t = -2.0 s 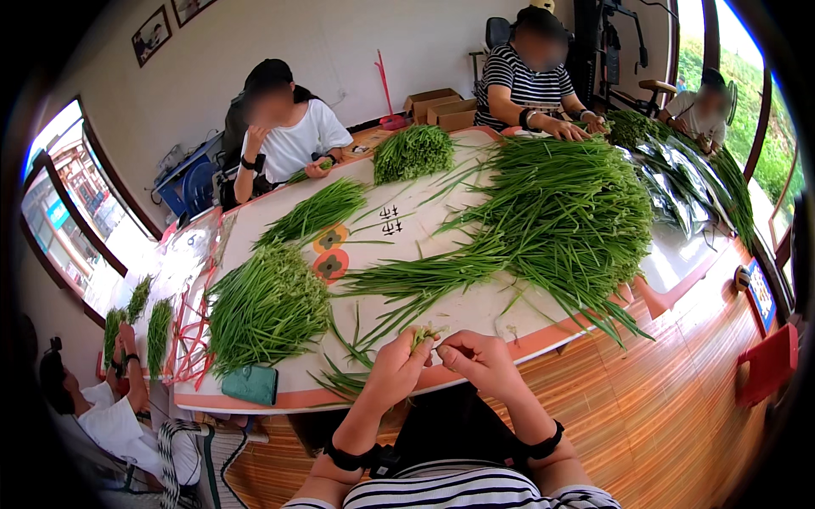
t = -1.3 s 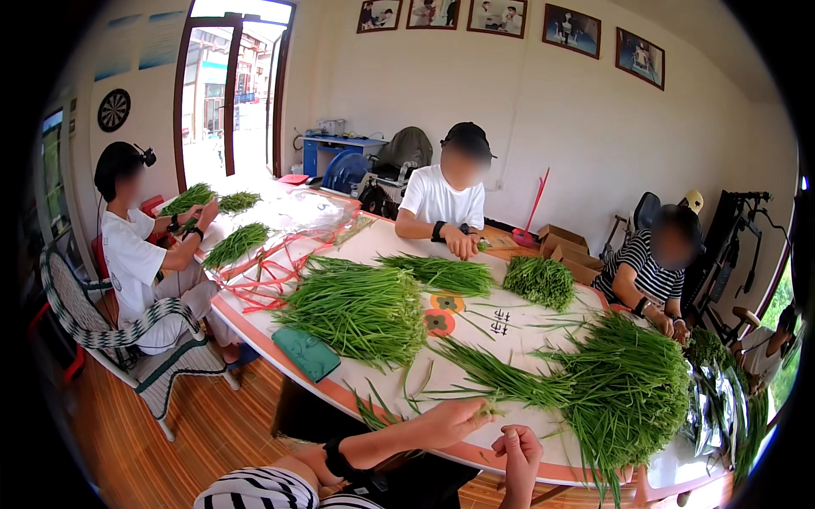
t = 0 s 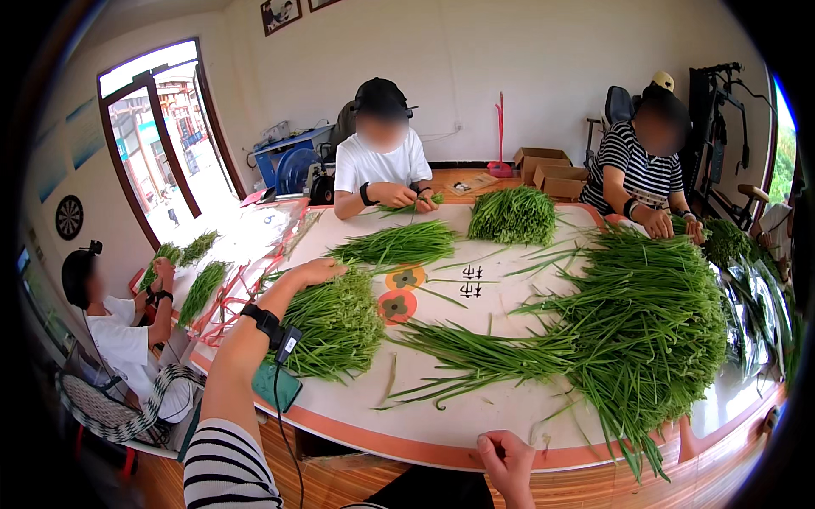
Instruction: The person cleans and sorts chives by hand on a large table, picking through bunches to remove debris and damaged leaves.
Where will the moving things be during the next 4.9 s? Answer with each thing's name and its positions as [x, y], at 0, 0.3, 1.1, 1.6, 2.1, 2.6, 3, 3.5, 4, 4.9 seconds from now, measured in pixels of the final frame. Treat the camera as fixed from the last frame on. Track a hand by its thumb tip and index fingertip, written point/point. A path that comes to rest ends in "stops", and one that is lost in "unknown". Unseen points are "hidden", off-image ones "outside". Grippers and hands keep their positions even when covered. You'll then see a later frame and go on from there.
left hand: [346, 269]/[335, 265] [332, 251]/[326, 255] [352, 310]/[352, 290] [388, 452]/[394, 441] [445, 482]/[450, 472] [442, 495]/[447, 486] [431, 488]/[434, 479] [420, 493]/[425, 483] [456, 402]/[465, 388] [469, 366]/[471, 346]

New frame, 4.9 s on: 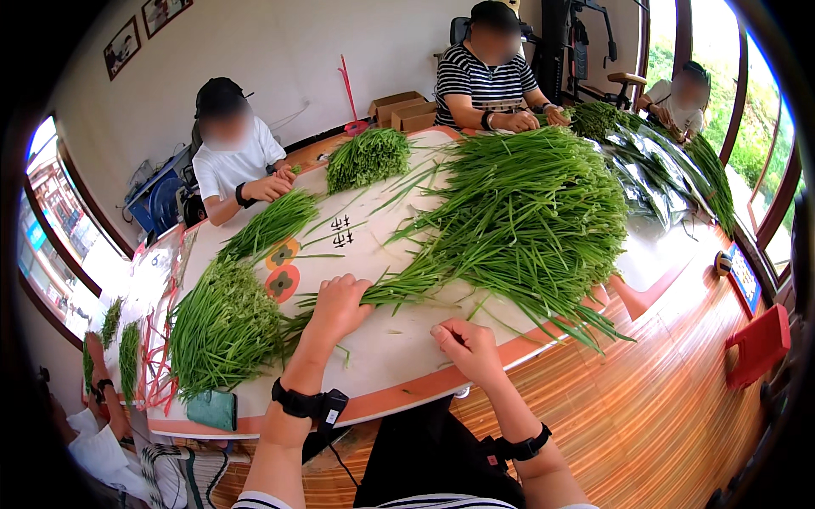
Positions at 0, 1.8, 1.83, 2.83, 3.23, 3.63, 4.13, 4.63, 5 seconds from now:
loose spread of chives: [376, 293] [352, 301] stops
small bunch of long chives: hidden hidden hidden [338, 316] [347, 319] [350, 321] [357, 324] [362, 329] [350, 325]
left hand: [372, 309]/[366, 290] [400, 327]/[405, 301] [400, 327]/[406, 304] [371, 303]/[370, 294] [383, 308]/[384, 297] [386, 311]/[389, 303] [395, 318]/[396, 309] [401, 325]/[403, 314] [387, 318]/[385, 308]
right hand: [437, 330]/[439, 333] [413, 321]/[417, 314] [412, 321]/[416, 313] [446, 310]/[445, 302] [421, 311]/[418, 303] [420, 311]/[420, 303] [415, 317]/[416, 310] [412, 320]/[416, 313] [444, 288]/[442, 294]

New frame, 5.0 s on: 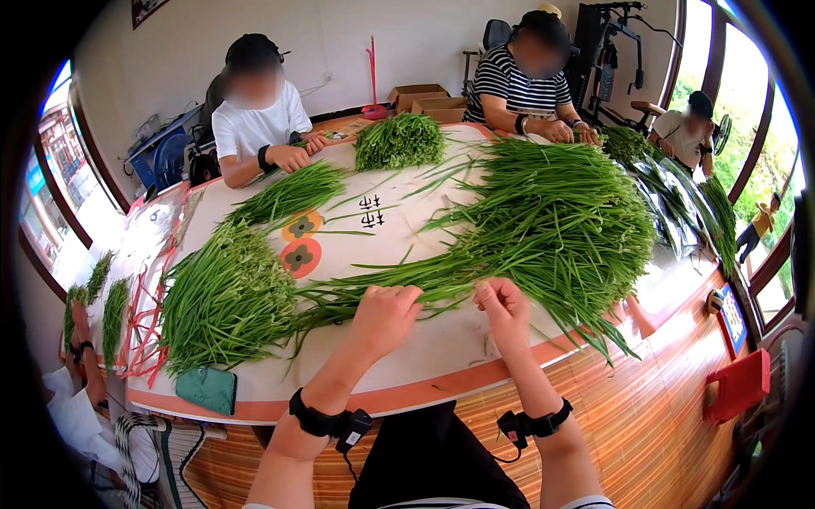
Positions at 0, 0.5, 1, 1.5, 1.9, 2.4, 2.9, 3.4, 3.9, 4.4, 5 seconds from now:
left hand: [416, 308]/[416, 298] [435, 328]/[454, 284] [415, 294]/[417, 280] [430, 301]/[434, 287] [427, 310]/[432, 296] [398, 276]/[398, 269] [431, 310]/[433, 299] [407, 284]/[407, 278] [428, 305]/[429, 295] [425, 306]/[425, 297] [417, 299]/[418, 283]
right hand: [482, 284]/[477, 290] [465, 295]/[465, 296] [473, 299]/[474, 290] [464, 308]/[465, 301] [444, 305]/[444, 298] [459, 312]/[460, 306] [442, 303]/[446, 302] [465, 302]/[464, 296] [446, 304]/[449, 300] stops

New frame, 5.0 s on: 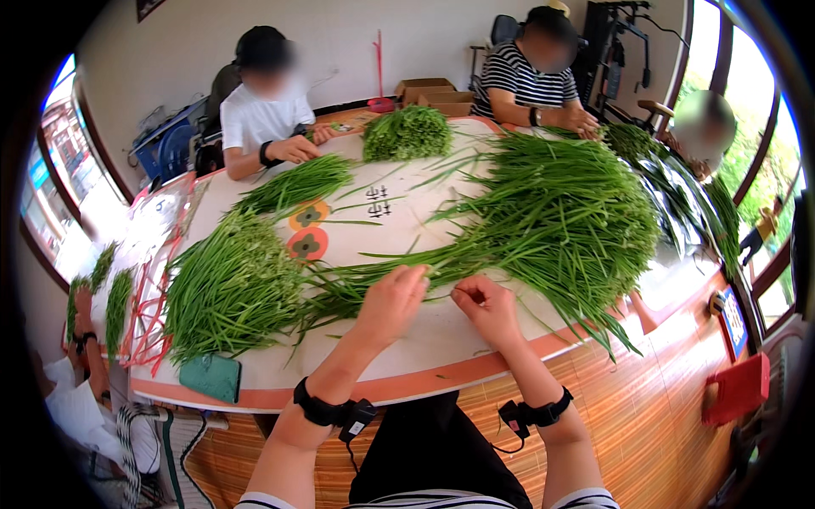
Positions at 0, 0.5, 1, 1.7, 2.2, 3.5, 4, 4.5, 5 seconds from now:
small bunch of long chives: [386, 298] [408, 309] [365, 280] [373, 285] [395, 302] [392, 304] [375, 292] [379, 293] [398, 301]
left hand: [428, 288]/[430, 273] [447, 297]/[447, 289] [394, 249]/[392, 240] [404, 256]/[400, 247] [432, 287]/[425, 284] [429, 291]/[419, 294] [410, 265]/[407, 260] [414, 269]/[410, 263] [434, 289]/[425, 292]
right hand: [458, 295]/[462, 292] [466, 295]/[467, 291] [462, 289]/[463, 285] [435, 294]/[439, 291] [449, 278]/[451, 281] [449, 278]/[452, 273] [451, 293]/[450, 284] [447, 287]/[448, 288] [466, 268]/[459, 271]

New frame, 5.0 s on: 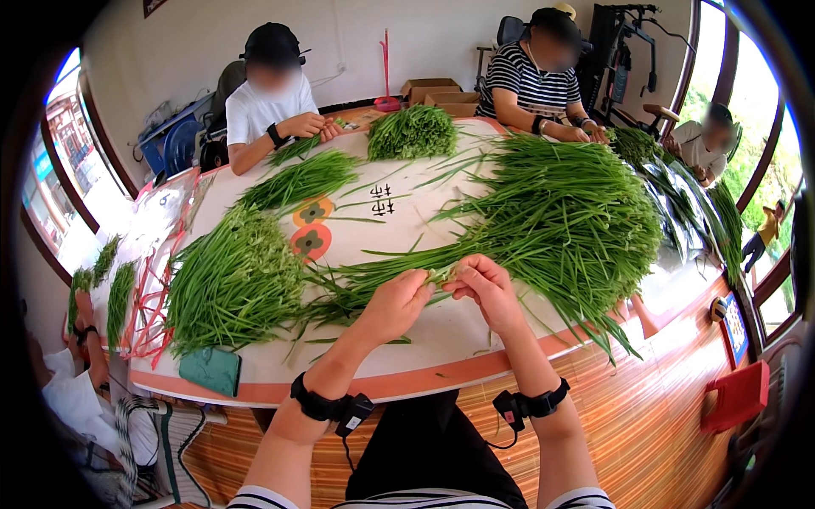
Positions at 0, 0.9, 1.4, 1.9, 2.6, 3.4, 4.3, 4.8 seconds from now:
small bunch of long chives: [395, 299] [378, 292] [379, 290] [378, 291] [378, 291] [377, 289] [390, 304] [381, 295]
left hand: [431, 287]/[421, 291] [412, 265]/[411, 267] [410, 266]/[408, 267] [412, 269]/[408, 267] [415, 269]/[406, 270] [411, 267]/[405, 269] [429, 289]/[420, 289] [419, 274]/[409, 275]
right hand: [463, 267]/[455, 270] [449, 293]/[449, 288] [434, 290]/[436, 283] [433, 284]/[433, 279] [431, 281]/[431, 274] [478, 293]/[472, 282] [448, 295]/[450, 285] [464, 294]/[465, 285]

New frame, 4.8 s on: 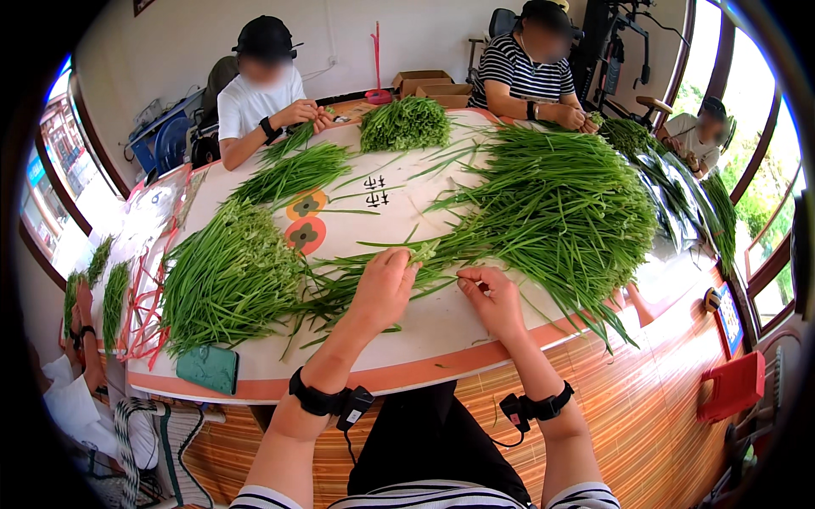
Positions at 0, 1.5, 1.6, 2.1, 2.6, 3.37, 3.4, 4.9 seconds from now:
small bunch of long chives: [378, 286] [382, 289] [382, 289] [388, 294] [380, 292] [389, 298] [387, 296] [378, 307]
left hand: [416, 264]/[406, 266] [419, 269]/[412, 274] [418, 269]/[412, 274] [429, 274]/[415, 274] [416, 271]/[406, 272] [425, 281]/[420, 280] [423, 277]/[421, 275] [395, 246]/[402, 249]
right hand: [461, 284]/[462, 275] [467, 285]/[464, 276] [467, 285]/[465, 278] [440, 291]/[442, 287] [444, 284]/[446, 276] [443, 279]/[447, 281] [444, 278]/[447, 279] [430, 295]/[434, 294]

